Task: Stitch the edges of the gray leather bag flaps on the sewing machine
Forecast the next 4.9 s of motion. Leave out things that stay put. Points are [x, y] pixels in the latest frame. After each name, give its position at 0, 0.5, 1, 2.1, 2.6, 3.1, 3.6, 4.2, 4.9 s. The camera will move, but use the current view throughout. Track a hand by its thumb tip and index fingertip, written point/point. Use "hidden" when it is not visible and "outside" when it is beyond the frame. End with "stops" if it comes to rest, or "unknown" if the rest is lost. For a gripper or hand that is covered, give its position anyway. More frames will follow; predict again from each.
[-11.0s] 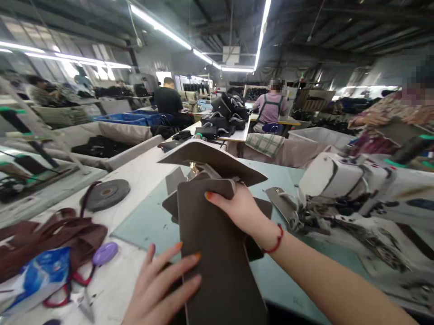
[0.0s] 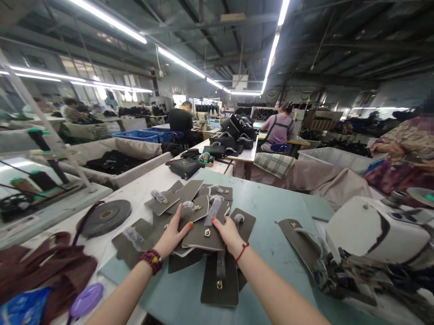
gray leather flap with wrapped handle: [209, 226] [221, 223] outside [274, 299] [290, 251] [303, 283] [302, 282] [297, 276] [297, 274]
left hand: [188, 222]/[180, 205] [185, 216]/[182, 206] outside outside/[306, 320] [321, 271]/[311, 267] [331, 267]/[320, 256] [337, 273]/[332, 271] [330, 284]/[324, 293] [329, 278]/[321, 279]
right hand: [210, 214]/[213, 215] [237, 223]/[237, 229] outside outside [328, 293]/[330, 319] [329, 287]/[329, 313] [331, 286]/[328, 313] [332, 287]/[327, 307] [330, 283]/[325, 304]

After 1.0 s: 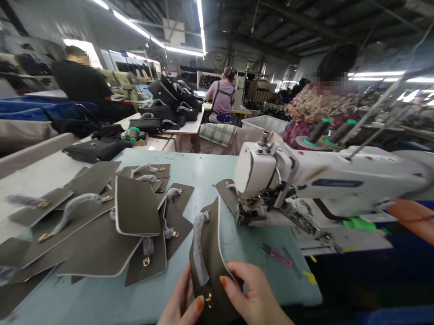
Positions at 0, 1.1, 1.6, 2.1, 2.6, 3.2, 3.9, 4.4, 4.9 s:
gray leather flap with wrapped handle: [209, 262] [200, 245] [219, 203] [226, 223] [225, 223] [222, 220] [222, 219] [216, 213] [209, 207]
left hand: [205, 291]/[208, 266] [217, 256]/[219, 250] [232, 210]/[229, 209] [240, 205]/[236, 199] [242, 207]/[241, 207] [238, 217]/[235, 224] [237, 213]/[233, 216] unknown
right hand: [220, 279]/[218, 288] [233, 276]/[233, 303] [236, 224]/[236, 240] [239, 219]/[237, 236] [240, 218]/[237, 237] [239, 218]/[236, 233] [239, 216]/[235, 232] [240, 223]/[235, 237] [246, 227]/[241, 237]

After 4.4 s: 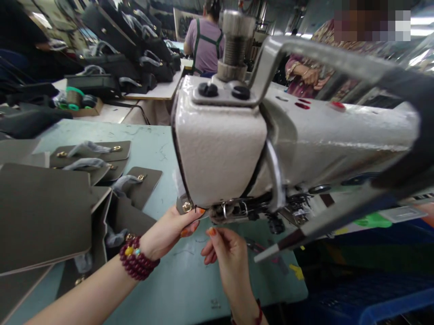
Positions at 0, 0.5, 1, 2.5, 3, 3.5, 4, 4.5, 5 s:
gray leather flap with wrapped handle: [184, 207] [175, 200] [176, 226] [177, 242] [177, 242] [157, 240] [134, 237] [139, 239] [144, 234]
gray leather flap with wrapped handle: [194, 185] [194, 185] [194, 185] [106, 166] [98, 159] [90, 153] stops
pink thread snips: [256, 246] [256, 246] hidden [205, 242] [247, 282] [267, 246] stops
right hand: [211, 226]/[205, 244] [219, 232]/[213, 244] [243, 239]/[236, 242] [206, 244]/[206, 236] [240, 280]/[234, 278] [237, 240]/[227, 237] [212, 232]/[204, 248] [215, 227]/[205, 239] [215, 222]/[209, 239]

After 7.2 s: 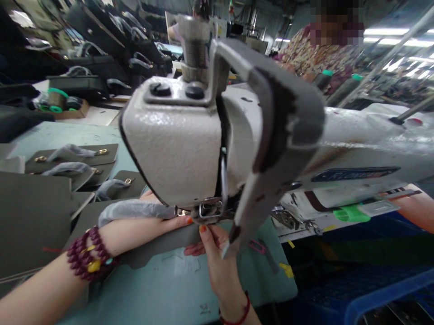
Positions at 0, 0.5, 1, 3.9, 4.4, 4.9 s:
gray leather flap with wrapped handle: [136, 230] [154, 219] [150, 227] [156, 273] [148, 264] [168, 294]
right hand: [202, 223]/[192, 243] [201, 213]/[194, 240] [200, 214]/[199, 242] [202, 230]/[189, 230] [185, 223]/[181, 242] [191, 229]/[198, 249]

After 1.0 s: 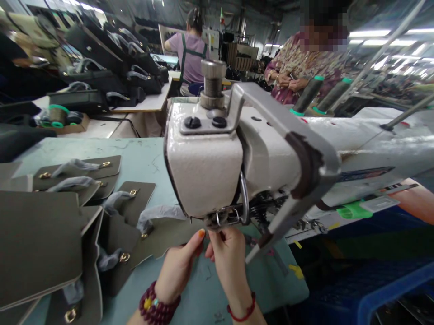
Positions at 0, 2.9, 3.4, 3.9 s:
gray leather flap with wrapped handle: [161, 237] [170, 282] [162, 273] [185, 302]
left hand: [202, 231]/[202, 249] [200, 240]/[196, 249] unknown
right hand: [208, 220]/[210, 248] [212, 236]/[199, 236] [195, 230]/[191, 250] [202, 236]/[210, 255]

